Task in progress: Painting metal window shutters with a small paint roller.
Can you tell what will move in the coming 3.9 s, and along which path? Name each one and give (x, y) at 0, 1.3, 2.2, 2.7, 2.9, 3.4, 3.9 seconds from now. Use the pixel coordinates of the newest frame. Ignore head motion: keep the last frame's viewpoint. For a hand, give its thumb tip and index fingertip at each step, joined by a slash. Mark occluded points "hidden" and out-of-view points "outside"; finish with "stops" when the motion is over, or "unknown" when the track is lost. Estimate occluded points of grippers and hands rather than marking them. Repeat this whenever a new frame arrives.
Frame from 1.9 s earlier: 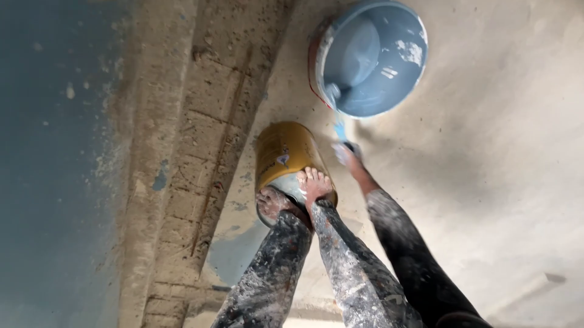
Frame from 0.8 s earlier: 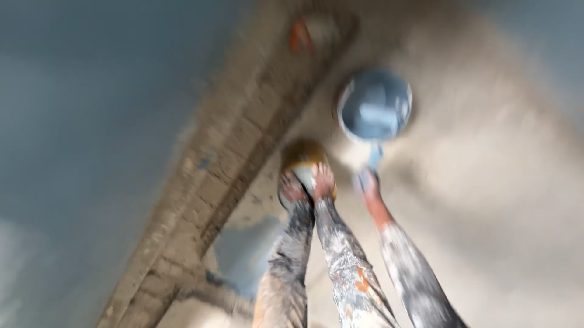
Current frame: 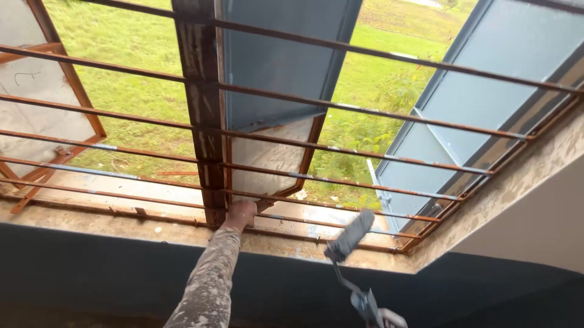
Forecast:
small paint roller: (347, 264) (299, 105) (254, 120) (235, 124) (233, 127) (258, 127) (335, 205)
left hand: (249, 221)/(248, 216) (266, 235)/(257, 214) (268, 232)/(259, 213) stops
right hand: (377, 314)/(376, 309) (318, 113)/(327, 107) (270, 125)/(286, 128) (251, 129)/(261, 124) (246, 128)/(260, 124) (286, 139)/(297, 139) (346, 222)/(348, 218)

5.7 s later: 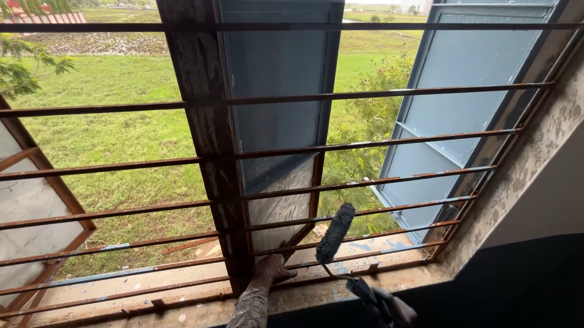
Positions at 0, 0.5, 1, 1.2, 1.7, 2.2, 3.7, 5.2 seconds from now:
small paint roller: hidden (319, 166) (291, 140) (290, 130) (302, 123) (309, 169) (277, 216) (330, 220)
left hand: (296, 275)/(281, 268) (297, 275)/(280, 270) (296, 275)/(281, 269) (296, 275)/(281, 271) (298, 275)/(282, 272) (297, 274)/(280, 271) (293, 278)/(284, 261) (301, 283)/(292, 253)

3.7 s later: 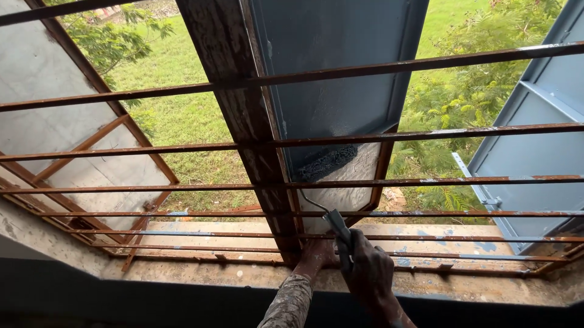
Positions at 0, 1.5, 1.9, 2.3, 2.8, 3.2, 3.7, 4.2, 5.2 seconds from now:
small paint roller: (324, 196) (390, 208) (400, 232) (376, 229) (365, 224) (384, 251) (407, 283) (395, 237) (343, 217)
left hand: (342, 256)/(335, 234) (348, 263)/(343, 229) (345, 262)/(336, 237) (343, 261)/(333, 238) (346, 260)/(337, 242) (348, 259)/(339, 238) (289, 258)/(273, 254) (258, 215)/(245, 225) (259, 215)/(246, 223)
right hand: (342, 242)/(350, 243) (409, 253)/(414, 250) (391, 287)/(390, 280) (379, 277)/(366, 289) (382, 272)/(366, 283) unknown

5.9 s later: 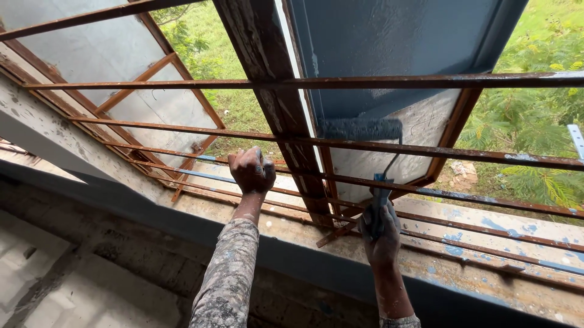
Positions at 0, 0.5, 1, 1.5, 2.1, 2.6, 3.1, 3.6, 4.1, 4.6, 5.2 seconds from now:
small paint roller: (374, 157) (376, 171) (379, 172) (385, 187) (387, 199) (383, 199) (386, 206) (395, 271) (379, 222) (380, 221) (386, 224)
left hand: (267, 154)/(260, 151) (271, 160)/(259, 153) (269, 156)/(261, 153) (270, 158)/(262, 158) (274, 160)/(263, 162) (273, 160)/(263, 160) (272, 161)/(264, 162) (274, 164)/(265, 156) stops
right hand: (386, 209)/(374, 195) (392, 220)/(383, 210) (400, 221)/(390, 211) (406, 231)/(395, 223) (409, 246)/(402, 235) (404, 246)/(396, 237) (410, 255)/(401, 245) (412, 321)/(397, 309) (389, 263)/(379, 251) (391, 259)/(383, 251) (400, 266)/(398, 256)

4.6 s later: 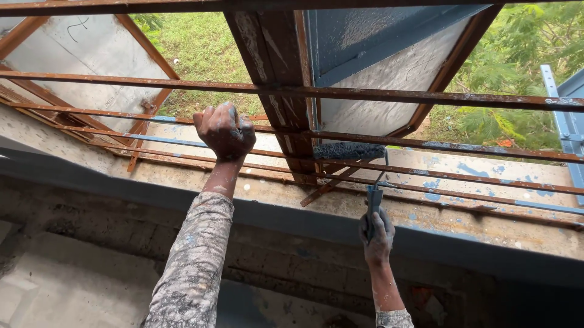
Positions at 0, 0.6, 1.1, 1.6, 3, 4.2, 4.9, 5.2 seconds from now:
small paint roller: (365, 173) (369, 175) (371, 178) (372, 226) (364, 185) (412, 131) (401, 101) (390, 89)
left hand: (247, 113)/(234, 109) (246, 115)/(233, 108) (247, 113)/(234, 107) (249, 116)/(236, 109) (247, 112)/(234, 98) (256, 108)/(236, 120) (261, 108)/(240, 117) (259, 109)/(238, 126)
right hand: (376, 211)/(367, 203) (384, 216)/(380, 206) (388, 222)/(381, 214) (381, 266)/(373, 256) (376, 221)/(374, 212) (438, 186)/(423, 191) (449, 145)/(432, 151) (442, 127)/(423, 133)

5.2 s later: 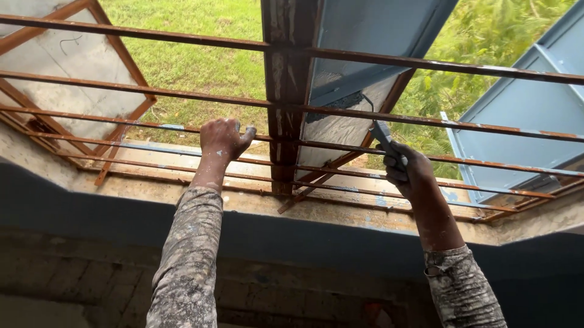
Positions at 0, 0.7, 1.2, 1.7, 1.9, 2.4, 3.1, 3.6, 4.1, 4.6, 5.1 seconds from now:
small paint roller: (359, 117) (359, 122) (359, 124) (378, 114) (380, 111) (379, 108) (382, 106) (411, 138) (388, 114) (366, 123) (391, 126)
right hand: (395, 144)/(383, 149) (400, 145)/(386, 151) (394, 152)/(385, 159) (412, 145)/(399, 149) (417, 138)/(401, 142) (416, 132)/(400, 138) (419, 133)/(406, 141) (433, 174)/(421, 173) (407, 148)/(405, 140) (394, 156)/(393, 148) (414, 168)/(397, 164)

